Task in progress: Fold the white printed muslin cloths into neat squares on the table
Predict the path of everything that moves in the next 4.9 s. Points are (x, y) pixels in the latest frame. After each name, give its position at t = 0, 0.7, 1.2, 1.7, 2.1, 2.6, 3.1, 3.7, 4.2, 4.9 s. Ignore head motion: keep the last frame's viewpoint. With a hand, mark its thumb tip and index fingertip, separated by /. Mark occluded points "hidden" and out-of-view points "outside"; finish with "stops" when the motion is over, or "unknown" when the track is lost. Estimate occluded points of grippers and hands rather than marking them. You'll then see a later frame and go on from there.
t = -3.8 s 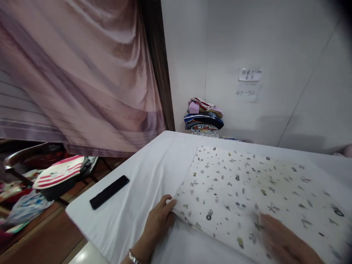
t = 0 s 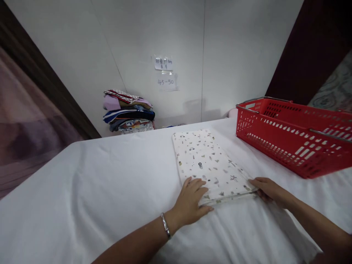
white printed muslin cloth: (208, 163) (205, 164) (204, 166) (192, 175) (191, 173) (192, 173) (192, 172) (191, 174) (189, 176) (174, 202)
left hand: (210, 209)/(210, 191) (191, 205)/(200, 200) (181, 201)/(189, 198) (147, 207)/(158, 197) (208, 222)/(209, 209) (211, 227)/(211, 218) (210, 228)/(211, 218) (213, 250)/(216, 224) (208, 235)/(213, 219) outside
right hand: (248, 179)/(256, 189) (244, 183)/(252, 192) (241, 191)/(248, 199) (217, 214)/(230, 227) (221, 171)/(221, 174) (218, 165)/(219, 165) (219, 166)/(221, 169) (213, 178)/(218, 180) (213, 211)/(220, 193) (228, 185)/(226, 177)

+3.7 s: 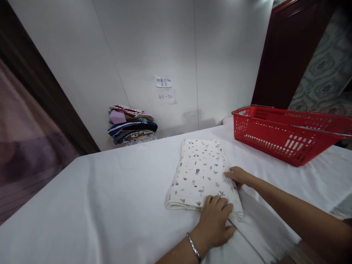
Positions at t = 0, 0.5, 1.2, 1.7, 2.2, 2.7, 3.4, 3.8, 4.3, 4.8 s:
white printed muslin cloth: (204, 172) (204, 172) (198, 191) (194, 188) (193, 189) (194, 188) (202, 177) (189, 120) (191, 158) (192, 163)
left hand: (237, 231)/(235, 208) (230, 220)/(232, 205) (184, 254)/(192, 252) (182, 260)/(188, 248) (182, 262)/(187, 249) (181, 257)/(187, 251) (143, 177)/(145, 171) (138, 123)/(138, 120) (153, 187)/(155, 183) (150, 202)/(155, 191)
right hand: (223, 174)/(227, 176) (230, 198)/(232, 185) (238, 175)/(235, 170) (227, 157)/(231, 159) (229, 157)/(231, 160) (228, 163)/(232, 162) (247, 136)/(244, 134) (233, 106)/(230, 103) (232, 160)/(231, 157) unknown

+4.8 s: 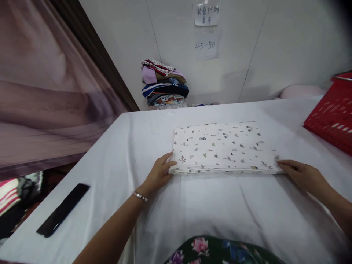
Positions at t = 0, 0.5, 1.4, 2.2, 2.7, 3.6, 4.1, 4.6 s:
left hand: (172, 172)/(177, 164) (178, 177)/(181, 170) (196, 172)/(196, 173) (196, 173)/(196, 173) (195, 175)/(196, 176) (194, 147)/(188, 139) (195, 136)/(189, 129) (192, 134)/(185, 128)

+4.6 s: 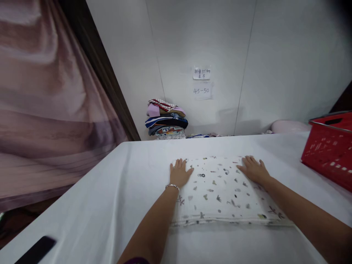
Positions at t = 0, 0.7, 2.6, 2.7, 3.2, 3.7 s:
white printed muslin cloth: (221, 188) (225, 188) (220, 167) (218, 161) (219, 194) (225, 208)
left hand: (192, 168)/(185, 161) (195, 170)/(188, 160) (175, 141)/(174, 137) (174, 137)/(172, 134) (161, 216)/(168, 217) (160, 256)/(170, 242)
right hand: (237, 165)/(240, 158) (201, 168)/(204, 159) (260, 134)/(259, 133) (260, 134)/(259, 133) (299, 223)/(282, 214) (313, 257)/(293, 238)

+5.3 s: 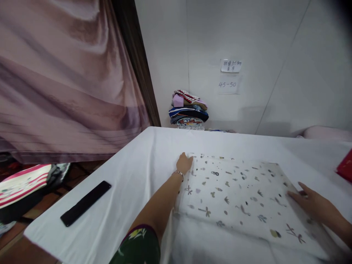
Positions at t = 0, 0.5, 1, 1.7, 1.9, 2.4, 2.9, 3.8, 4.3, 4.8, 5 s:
white printed muslin cloth: (239, 194) (237, 192) (258, 172) (257, 179) (255, 189) (257, 194) (252, 189) (249, 187) stops
left hand: (193, 157)/(186, 154) (195, 157)/(192, 158) (209, 166)/(205, 165) (208, 165)/(205, 167) (202, 176)/(198, 175) (207, 184)/(201, 176) (250, 245)/(249, 242) (247, 241)/(247, 244) (249, 244)/(250, 246) (252, 248)/(253, 250) (252, 249)/(252, 249)
right hand: (288, 190)/(296, 180) (296, 202)/(295, 199) unknown

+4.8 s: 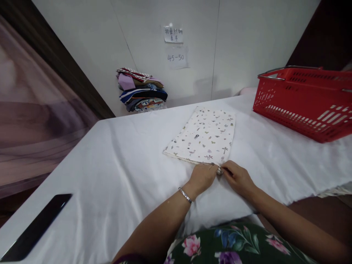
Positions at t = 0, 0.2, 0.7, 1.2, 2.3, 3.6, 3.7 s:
left hand: (214, 170)/(215, 172) (214, 171)/(214, 172) (215, 171)/(214, 172) (215, 171)/(214, 172) (210, 168)/(210, 165) (206, 167)/(206, 169) (206, 168)/(206, 170)
right hand: (224, 170)/(221, 170) (222, 172)/(220, 172) (223, 170)/(221, 170) (220, 173)/(220, 173) (221, 171)/(221, 172) (214, 163)/(211, 163) (214, 164)/(211, 164)

